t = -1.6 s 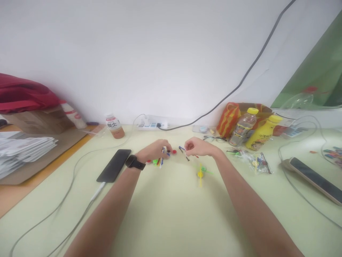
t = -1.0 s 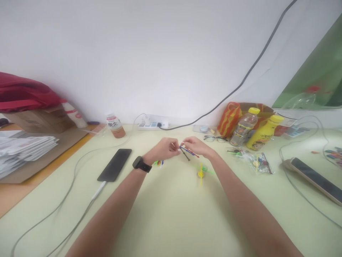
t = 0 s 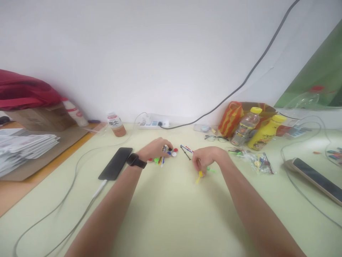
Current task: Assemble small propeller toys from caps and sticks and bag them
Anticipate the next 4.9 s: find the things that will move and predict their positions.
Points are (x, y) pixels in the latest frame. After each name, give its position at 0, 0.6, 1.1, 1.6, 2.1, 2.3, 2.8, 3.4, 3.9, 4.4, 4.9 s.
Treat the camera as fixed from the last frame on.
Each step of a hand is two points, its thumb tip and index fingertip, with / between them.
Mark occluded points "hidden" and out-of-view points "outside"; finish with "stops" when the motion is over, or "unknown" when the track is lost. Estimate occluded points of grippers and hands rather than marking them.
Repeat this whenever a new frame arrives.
yellow round cap: (201, 173) (185, 149) (181, 142) (176, 163) (174, 161) (174, 161) (172, 159) hidden hidden hidden hidden
yellow plastic stick: (199, 177) (186, 151) (181, 141) (188, 148) hidden hidden hidden hidden hidden hidden hidden
green round cap: (208, 168) (208, 168) (208, 168) (208, 168) (186, 156) (177, 151) (170, 148) (173, 152) (175, 160) (177, 166) (172, 162)
green plastic stick: (211, 171) (211, 171) (211, 171) (211, 171) (186, 158) (177, 153) (164, 152) (174, 151) (180, 148) (183, 146) (183, 149)
left hand: (170, 156)/(173, 150) (180, 150)/(179, 146) (183, 148)/(181, 146) (179, 167)/(178, 166) (174, 157)/(175, 156) (178, 155)/(178, 150) (170, 152)/(167, 149) (174, 155)/(173, 152) (172, 158)/(175, 155) (178, 168)/(181, 169) (173, 163)/(178, 159)
right hand: (206, 181)/(201, 173) (187, 151)/(188, 151) (182, 147)/(182, 146) (189, 155)/(192, 151) (190, 159)/(187, 157) (177, 154)/(179, 151) (173, 146)/(174, 144) (176, 153)/(175, 150) (174, 155)/(176, 154) (181, 151)/(182, 148) (184, 151)/(183, 149)

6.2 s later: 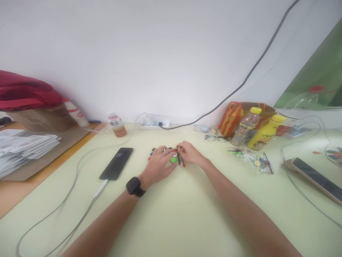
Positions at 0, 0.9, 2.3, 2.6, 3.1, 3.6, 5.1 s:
clear plastic parts bag: (244, 154) (244, 154) hidden (246, 152) (207, 165) (206, 160) (204, 132)
green round cap: hidden hidden hidden hidden (208, 163) (206, 163) (204, 173)
left hand: (176, 164)/(180, 155) (171, 155)/(174, 148) (177, 160)/(180, 149) (185, 166)/(190, 158) (202, 166)/(201, 163) (202, 151)/(198, 157) (203, 133)/(200, 133)
right hand: (179, 150)/(176, 148) (180, 149)/(179, 148) (219, 149)/(220, 145) (237, 157)/(234, 159) (225, 149)/(216, 154) (217, 153)/(211, 154) (205, 154)/(202, 152)

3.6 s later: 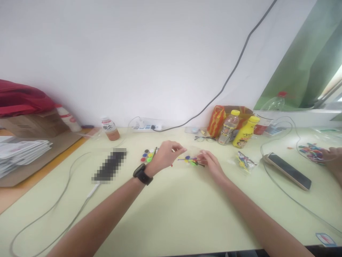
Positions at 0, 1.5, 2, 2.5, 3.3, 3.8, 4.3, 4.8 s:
clear plastic parts bag: (191, 157) (192, 133) (194, 132) (194, 132) (194, 132) (194, 132) (194, 132) hidden
white round cap: hidden (189, 150) (183, 146) (176, 142) (175, 154) hidden hidden hidden
white plastic stick: hidden hidden hidden (177, 141) (186, 151) (184, 152) hidden hidden
yellow round cap: hidden hidden (193, 156) (193, 156) (193, 156) (187, 151) (181, 146) (178, 155)
yellow plastic stick: hidden hidden (196, 157) hidden hidden hidden (183, 144) (185, 152)
green round cap: (194, 161) (192, 170) stops
left hand: (188, 149)/(185, 155) (191, 135)/(189, 135) (170, 161)/(173, 158) (177, 143)/(178, 140) (180, 158)/(179, 158) (179, 149)/(180, 146) (183, 150)/(180, 151) (179, 158)/(180, 156)
right hand: (203, 152)/(199, 153) (194, 154)/(191, 151) (189, 147)/(189, 145) (178, 141)/(178, 142) (192, 151)/(187, 150) (195, 152)/(194, 151) (183, 144)/(182, 146) (190, 153)/(185, 151)

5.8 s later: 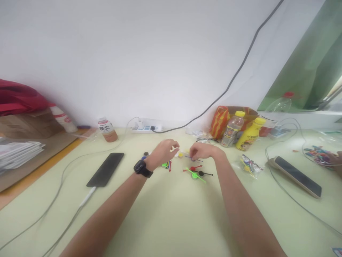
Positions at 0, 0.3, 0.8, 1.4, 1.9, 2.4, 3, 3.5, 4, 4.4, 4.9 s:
blue round cap: (193, 158) (183, 147) (179, 152) (177, 159) stops
blue plastic stick: (197, 160) (184, 152) (185, 141) hidden hidden hidden (196, 157) stops
red round cap: (192, 168) (192, 168) (192, 168) (192, 168) (192, 168) (192, 168) (187, 149) (182, 146) (182, 161) stops
red plastic stick: (197, 167) (197, 167) (197, 167) (197, 167) (197, 167) (197, 167) (188, 152) (184, 143) (191, 158) (192, 159) (188, 159)
left hand: (179, 149)/(179, 150) (184, 151)/(184, 149) (183, 155)/(179, 155) (179, 164)/(180, 158) (179, 160)/(179, 159) (180, 156)/(180, 156) (185, 151)/(185, 149) (182, 155)/(184, 154) (183, 163)/(185, 164) (183, 161)/(184, 161) (180, 155)/(182, 153)
right hand: (194, 160)/(193, 160) (183, 149)/(184, 149) (188, 145)/(184, 146) (183, 156)/(180, 155) (184, 155)/(181, 155) (195, 166)/(191, 165) (188, 150)/(187, 150) (185, 146)/(184, 149) (187, 154)/(189, 149) (188, 157)/(189, 153) (200, 171)/(198, 167)

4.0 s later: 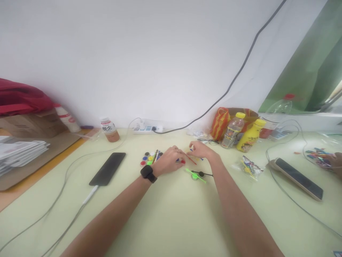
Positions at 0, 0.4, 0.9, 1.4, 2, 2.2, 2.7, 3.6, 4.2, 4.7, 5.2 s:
black round cap: (201, 173) (201, 173) (201, 173) (203, 169) (178, 165) (179, 170) (177, 166) hidden hidden hidden hidden
black plastic stick: (207, 175) (207, 175) (207, 175) (208, 171) (183, 152) (194, 154) (194, 156) (195, 159) stops
green round cap: (194, 176) (194, 176) (194, 176) (194, 176) (194, 176) (194, 176) (190, 167) (187, 176) (183, 165) (182, 166) (179, 166)
green plastic stick: (200, 178) (200, 178) (200, 178) (200, 178) (200, 178) (200, 178) (189, 165) (203, 154) hidden hidden hidden
left hand: (183, 163)/(186, 164) (183, 161)/(185, 161) (180, 155)/(182, 153) (176, 157)/(177, 156) (181, 166)/(179, 168) (180, 172)/(181, 171) (182, 168)/(185, 164) (188, 177)/(189, 176) (178, 166)/(183, 163) (176, 164)/(179, 163) (175, 161)/(176, 157)
right hand: (188, 155)/(190, 149) (189, 157)/(189, 153) (201, 171)/(199, 168) (207, 172)/(206, 170) (186, 157)/(184, 159) (196, 158)/(194, 157) (189, 174)/(192, 171) (202, 157)/(199, 157) (187, 159)/(184, 157) (185, 162)/(181, 161) (185, 161)/(181, 159)

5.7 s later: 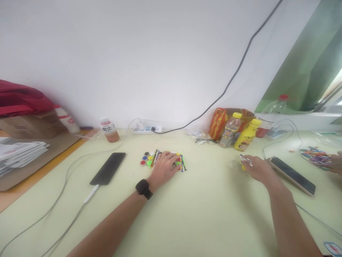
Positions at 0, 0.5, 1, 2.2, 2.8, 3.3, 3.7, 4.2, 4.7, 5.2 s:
clear plastic parts bag: (246, 163) (206, 168) (212, 173) (205, 163) (214, 138) (205, 130) (199, 133) (200, 136) hidden hidden
blue cap with stick: hidden hidden hidden hidden (197, 157) (190, 151) (185, 146) (179, 140) (190, 141) (192, 145)
white cap with stick: hidden hidden hidden hidden (200, 168) (200, 168) (200, 168) (198, 174) (213, 169) (213, 169)
black cap with stick: hidden hidden hidden (212, 164) (209, 150) (216, 150) (216, 150) (216, 150) (216, 150) hidden
left hand: (179, 165)/(181, 159) (189, 174)/(193, 166) (204, 176)/(206, 169) (197, 160)/(196, 150) (192, 157)/(193, 154) (199, 157)/(200, 154) (196, 154)/(199, 153) (182, 135)/(180, 133) (191, 143)/(189, 141) (192, 147)/(193, 146)
right hand: (245, 162)/(243, 159) (219, 163)/(220, 162) (216, 164)/(218, 166) (211, 162)/(215, 165) (222, 134)/(223, 131) (211, 126)/(209, 125) (205, 130)/(207, 126) (192, 165)/(190, 162) (191, 146)/(190, 147) (192, 146)/(190, 145)

